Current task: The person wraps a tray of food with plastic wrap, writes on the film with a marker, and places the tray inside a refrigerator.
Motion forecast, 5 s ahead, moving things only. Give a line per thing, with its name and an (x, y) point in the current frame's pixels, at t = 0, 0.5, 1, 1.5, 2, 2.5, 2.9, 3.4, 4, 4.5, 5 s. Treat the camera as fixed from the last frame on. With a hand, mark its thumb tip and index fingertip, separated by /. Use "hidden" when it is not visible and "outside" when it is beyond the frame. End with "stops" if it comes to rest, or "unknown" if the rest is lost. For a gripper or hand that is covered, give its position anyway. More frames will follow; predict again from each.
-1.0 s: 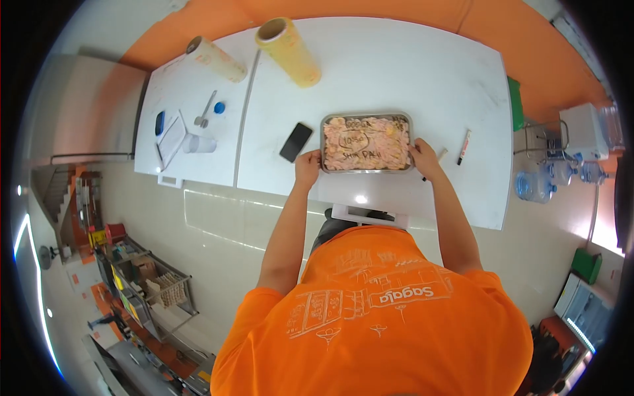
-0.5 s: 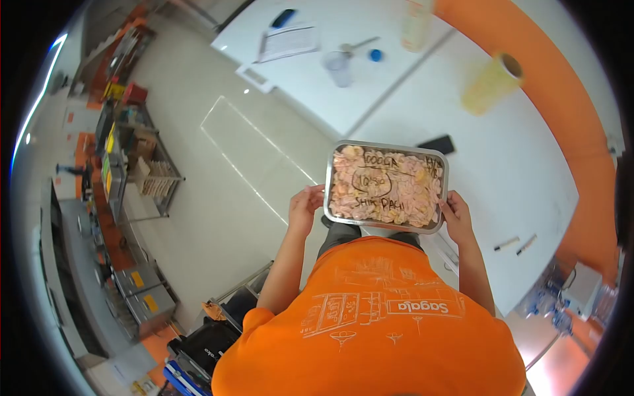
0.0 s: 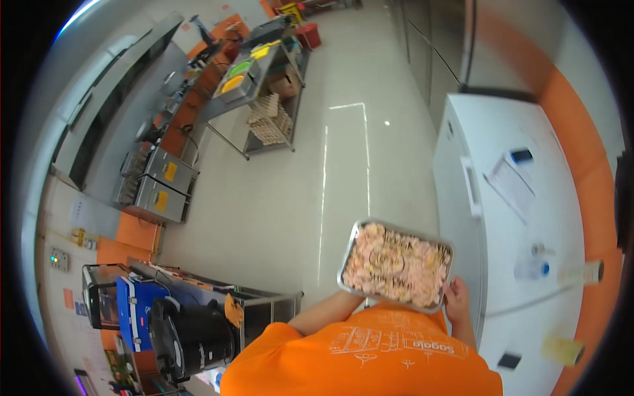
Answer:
wrapped metal tray of chicken with marker writing: (396, 266) (352, 130) hidden hidden hidden hidden (180, 247) (412, 193) (515, 170) (523, 197) (408, 99)
stainless steel refrigerator door: (451, 35) (451, 35) (451, 35) (472, 27) (472, 38) outside stops
partly filled metal tray of chicken pieces: hidden hidden hidden hidden hidden hidden (386, 147) (386, 147) (418, 82) (481, 96) (426, 83)
right hand: (444, 286)/(444, 284) (392, 116)/(391, 123) (366, 65)/(369, 71) (424, 34)/(433, 35) (423, 25)/(431, 29) (330, 134)/(336, 143) (174, 287)/(192, 283) (414, 285)/(441, 269) (533, 224)/(531, 230) (533, 247)/(531, 247) (465, 115)/(467, 125)

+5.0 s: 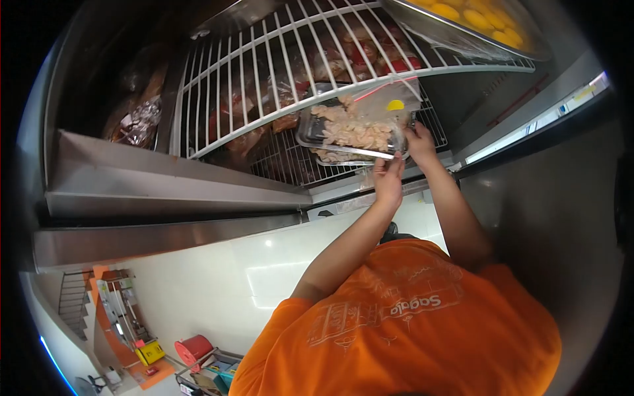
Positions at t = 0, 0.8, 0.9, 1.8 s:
partly filled metal tray of chicken pieces: (354, 126) (333, 127) (332, 127) (354, 127)
left hand: (397, 155)/(393, 152) (324, 177)/(298, 166) (324, 175)/(305, 162) (344, 183)/(336, 177)
right hand: (403, 125)/(402, 125) (386, 119)/(382, 119) (387, 118)/(383, 120) (399, 125)/(407, 123)

